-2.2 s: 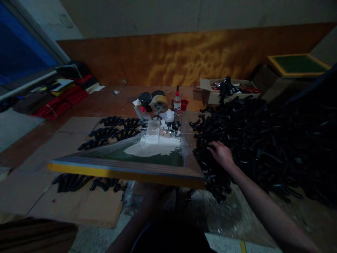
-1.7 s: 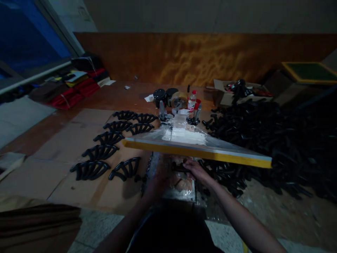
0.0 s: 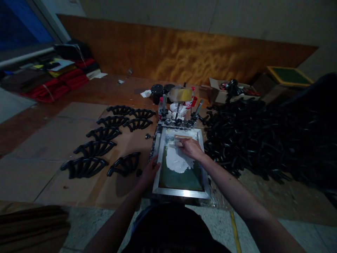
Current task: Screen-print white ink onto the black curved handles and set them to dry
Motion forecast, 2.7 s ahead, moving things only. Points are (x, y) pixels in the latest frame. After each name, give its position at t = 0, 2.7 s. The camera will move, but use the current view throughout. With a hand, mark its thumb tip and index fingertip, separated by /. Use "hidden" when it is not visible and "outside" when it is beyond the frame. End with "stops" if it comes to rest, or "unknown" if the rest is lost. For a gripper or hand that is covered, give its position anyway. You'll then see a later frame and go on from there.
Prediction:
aluminium screen-printing frame: (180, 162) (197, 132)
small ink squeegee: (179, 142) (181, 117)
right hand: (182, 149)/(182, 147) (202, 153)/(204, 150)

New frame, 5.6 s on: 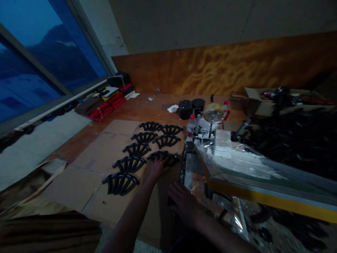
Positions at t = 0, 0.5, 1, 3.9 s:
aluminium screen-printing frame: (253, 172) (253, 172) (234, 204) (250, 202)
black curved handle: (216, 195) (218, 192) hidden (170, 200)
right hand: (170, 208)/(166, 191) (207, 218)/(201, 195) (248, 172)/(248, 161) (251, 188)/(240, 187)

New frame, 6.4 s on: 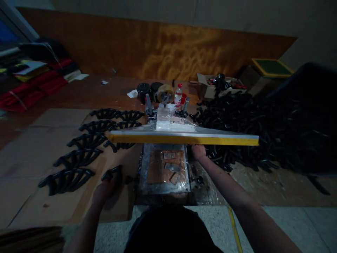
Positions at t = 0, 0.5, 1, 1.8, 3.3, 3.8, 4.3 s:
aluminium screen-printing frame: (176, 131) (176, 131) (174, 162) (171, 163) (177, 130) (177, 130) (174, 162)
small ink squeegee: (164, 118) (164, 118) (164, 118) (165, 162) (167, 116) stops
black curved handle: hidden hidden hidden hidden (194, 152) (175, 158) hidden
left hand: (115, 174)/(111, 182) (121, 151)/(123, 156) (139, 158)/(146, 156) (149, 169)/(148, 162) unknown
right hand: (196, 149)/(194, 148) (172, 159)/(169, 156) (193, 142)/(191, 142) (173, 165)/(168, 164) (196, 156)/(193, 155) (181, 157)/(178, 154) (193, 150)/(188, 146)

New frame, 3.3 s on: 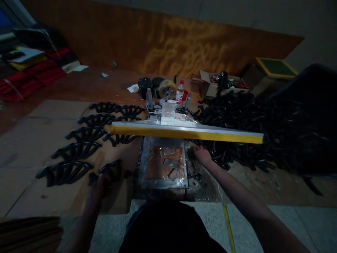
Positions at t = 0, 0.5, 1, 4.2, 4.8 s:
aluminium screen-printing frame: (176, 126) (176, 126) (174, 158) (177, 154) (171, 158)
small ink squeegee: (168, 113) (168, 113) (168, 113) (168, 113) (167, 164)
black curved handle: (194, 150) (174, 154) hidden hidden hidden
right hand: (196, 154)/(192, 152) (180, 154)/(178, 151) (193, 148)/(188, 143) unknown

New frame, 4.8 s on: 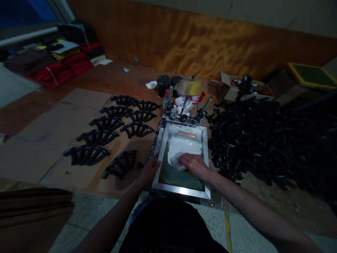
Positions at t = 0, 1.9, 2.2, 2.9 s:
aluminium screen-printing frame: (183, 157) (193, 116) stops
small ink squeegee: (179, 162) (186, 111) stops
bunch of black curved handles: (120, 164) (113, 165) (114, 160) (113, 157)
left hand: (160, 161)/(158, 155) (112, 178)/(114, 181) unknown
right hand: (185, 163)/(180, 162) (132, 166)/(132, 161) (130, 166)/(132, 159) (131, 161)/(134, 155)

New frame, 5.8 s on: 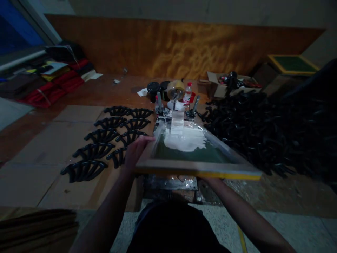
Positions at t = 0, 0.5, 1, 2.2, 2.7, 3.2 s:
aluminium screen-printing frame: (189, 148) (180, 160) (180, 159) (188, 128) (188, 128) (183, 158)
small ink squeegee: (177, 122) (174, 143) (175, 164) (178, 115) stops
black curved handle: hidden hidden hidden (144, 174) (127, 182) (127, 182)
black curved handle: hidden hidden hidden (191, 157) (184, 156) hidden
left hand: (144, 137)/(153, 141) (157, 166)/(155, 158) (157, 166)/(156, 159) (143, 172)/(147, 175) (136, 163)/(137, 160) (150, 155)/(156, 154)
right hand: (186, 158)/(185, 156) (179, 148)/(176, 146) (181, 164)/(177, 163) (192, 164)/(190, 161) (189, 157)/(186, 154) (199, 152)/(195, 148)

